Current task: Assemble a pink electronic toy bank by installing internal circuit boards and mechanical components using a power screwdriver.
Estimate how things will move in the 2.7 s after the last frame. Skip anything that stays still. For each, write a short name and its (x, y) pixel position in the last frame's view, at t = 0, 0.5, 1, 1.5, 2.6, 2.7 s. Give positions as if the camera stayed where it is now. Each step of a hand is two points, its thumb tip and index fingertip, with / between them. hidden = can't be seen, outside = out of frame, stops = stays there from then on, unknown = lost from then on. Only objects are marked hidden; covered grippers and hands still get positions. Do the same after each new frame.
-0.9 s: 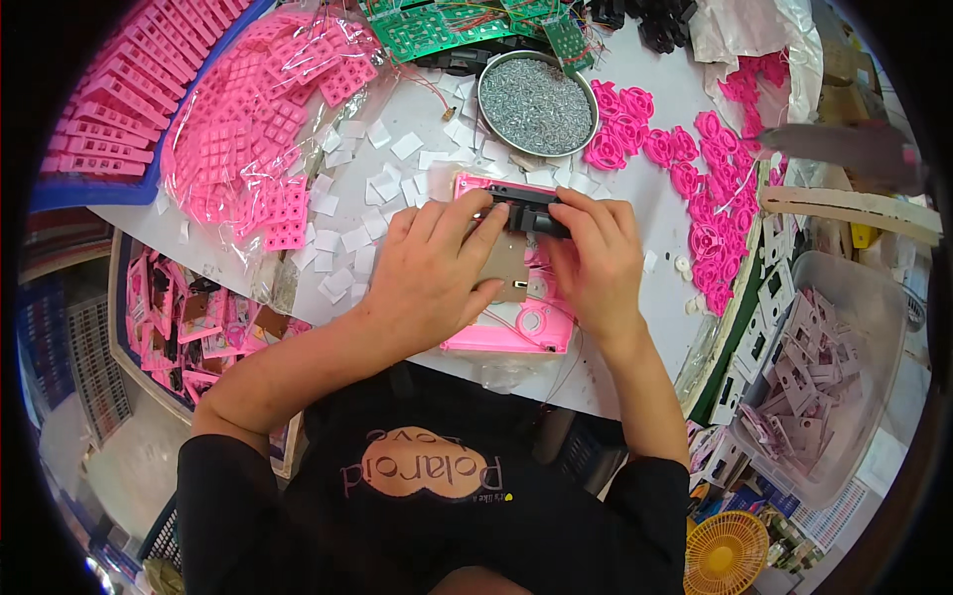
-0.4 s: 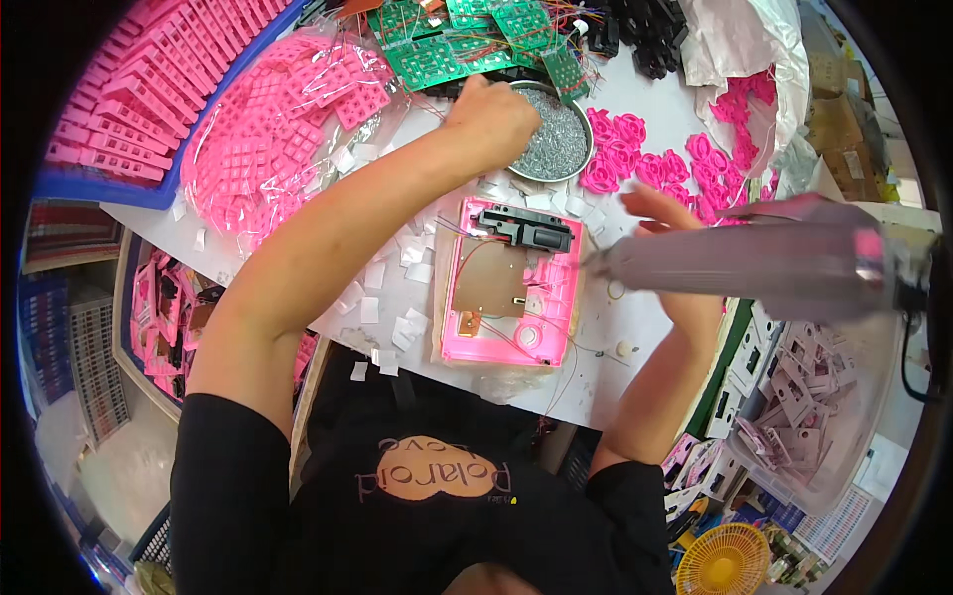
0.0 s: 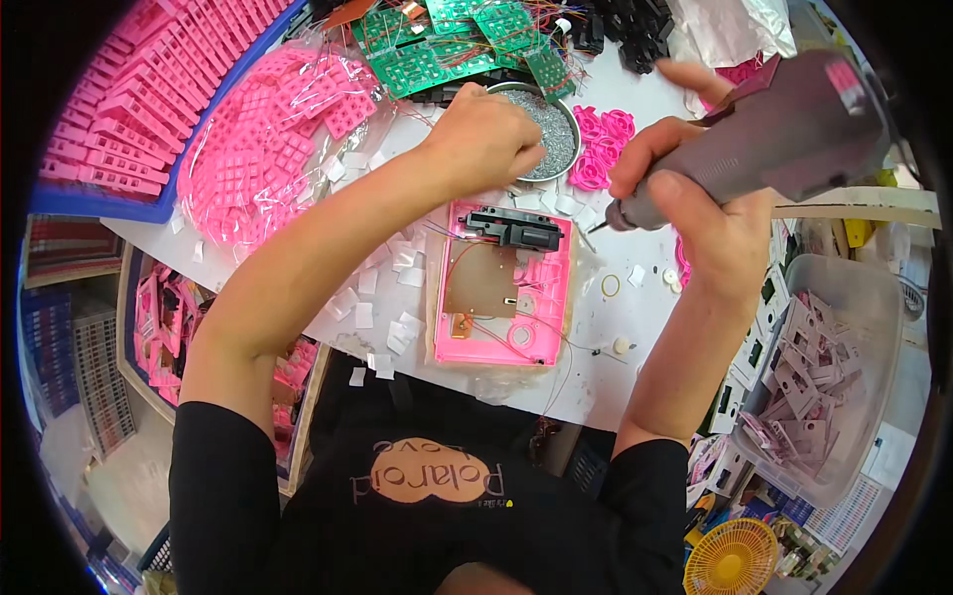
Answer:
grey power screwdriver: (752, 144) (738, 333) (715, 228) (661, 184) (808, 126) (808, 126)
black plastic mechanism: (514, 229) (514, 229) (533, 234) (532, 234) hidden hidden
left hand: (520, 158)/(505, 153) (518, 293)/(519, 284) (509, 252)/(522, 229) (512, 251)/(530, 219) (492, 374)/(511, 323) (490, 375)/(509, 323)
right hand: (652, 169)/(645, 62) (675, 348)/(700, 270) (620, 196)/(642, 169) (556, 187)/(573, 167) (532, 294)/(531, 280) (532, 294)/(531, 279)

